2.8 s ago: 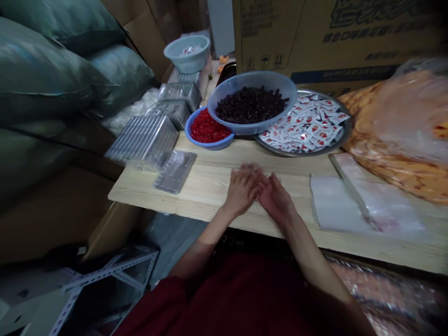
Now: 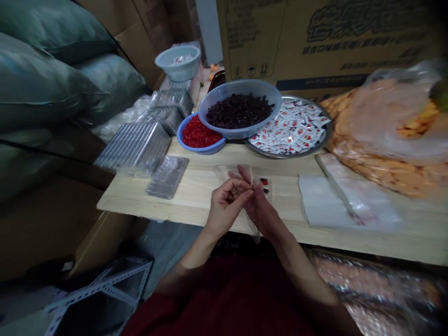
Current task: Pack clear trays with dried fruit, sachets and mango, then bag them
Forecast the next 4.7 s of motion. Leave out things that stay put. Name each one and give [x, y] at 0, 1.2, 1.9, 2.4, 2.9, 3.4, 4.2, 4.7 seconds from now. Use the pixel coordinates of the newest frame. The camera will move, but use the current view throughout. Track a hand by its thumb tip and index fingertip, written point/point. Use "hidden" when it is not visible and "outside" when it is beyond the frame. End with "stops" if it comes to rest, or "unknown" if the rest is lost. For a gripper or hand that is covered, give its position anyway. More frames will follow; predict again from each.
clear tray filled with mango, sachets and dried fruit: [252, 187] [252, 187] [252, 187] [252, 187] [252, 187] [252, 187] [246, 187] [261, 202]
clear plastic tray lid: [242, 194] [241, 204] [200, 193] [202, 176] [227, 189] [246, 187] [246, 187] [262, 201]
clear plastic tray lid: hidden hidden [197, 193] [170, 175] stops
left hand: [253, 194]/[249, 193] [249, 192]/[248, 194] [217, 187]/[210, 185] [181, 178]/[178, 167] [178, 167]/[183, 162] [237, 189]/[229, 174] [226, 180]/[224, 176] [249, 195]/[244, 195]
right hand: [258, 183]/[237, 170] [251, 190]/[240, 177] [211, 185]/[211, 181] [202, 168]/[204, 168] [238, 185]/[233, 177] [260, 205]/[262, 191] [264, 184]/[263, 175] [279, 207]/[273, 193]

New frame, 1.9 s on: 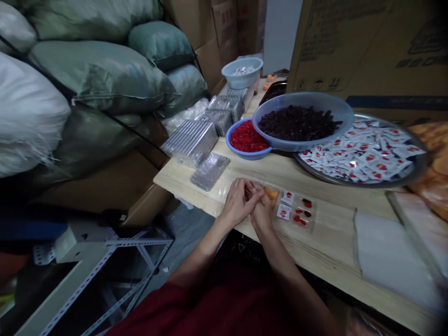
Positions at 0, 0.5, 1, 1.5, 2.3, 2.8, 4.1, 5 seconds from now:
clear tray filled with mango, sachets and dried fruit: [286, 205] [286, 205] [286, 205] [286, 205] [283, 202] [299, 224] hidden [301, 218]
clear plastic tray lid: [242, 194] [243, 179] [274, 199] [287, 202] [283, 201] [299, 223] hidden [303, 217]
clear plastic tray lid: [231, 192] [210, 170] stops
left hand: [258, 193]/[251, 189] [222, 175]/[221, 165] [226, 165]/[229, 161] [277, 201]/[269, 183] [263, 188]/[262, 184] [287, 212]/[280, 209] [237, 245]/[241, 232] [225, 204]/[222, 189]
right hand: [252, 190]/[251, 186] [244, 171]/[245, 172] [285, 198]/[281, 188] [301, 226]/[307, 212] [306, 205]/[307, 195] [322, 236]/[317, 218] unknown

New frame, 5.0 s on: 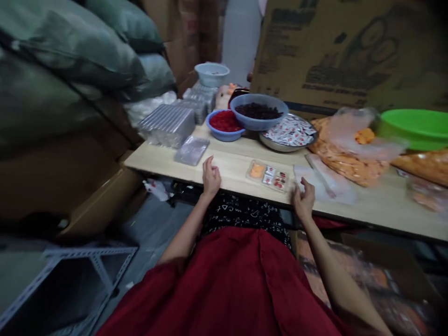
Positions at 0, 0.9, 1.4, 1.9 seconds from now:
left hand: [216, 168]/[213, 157] [222, 178]/[230, 163] [225, 175]/[229, 167] [226, 173]/[230, 165]
right hand: [298, 187]/[301, 178] [295, 188]/[301, 174] [289, 219]/[296, 214] outside

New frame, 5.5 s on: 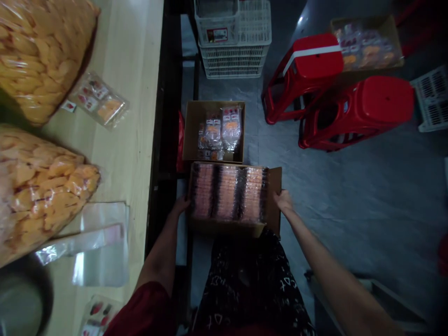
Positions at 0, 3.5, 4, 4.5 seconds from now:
open cardboard box with rows of packed trays: [230, 196] [304, 205] stops
cardboard box printed STICK: hidden [230, 188] [242, 205] [251, 120]
right hand: [275, 194]/[276, 197] [253, 176]/[251, 178] [294, 203]/[288, 208] [341, 151]/[330, 161]

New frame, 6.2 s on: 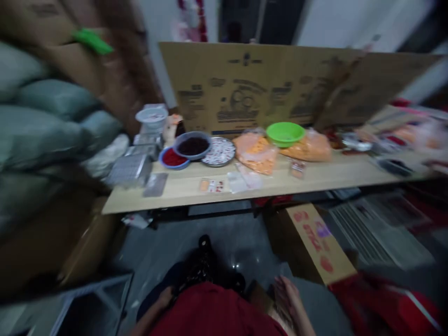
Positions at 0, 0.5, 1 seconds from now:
right hand: [281, 275]/[280, 275] [218, 202]/[221, 201] [205, 215]/[208, 213]

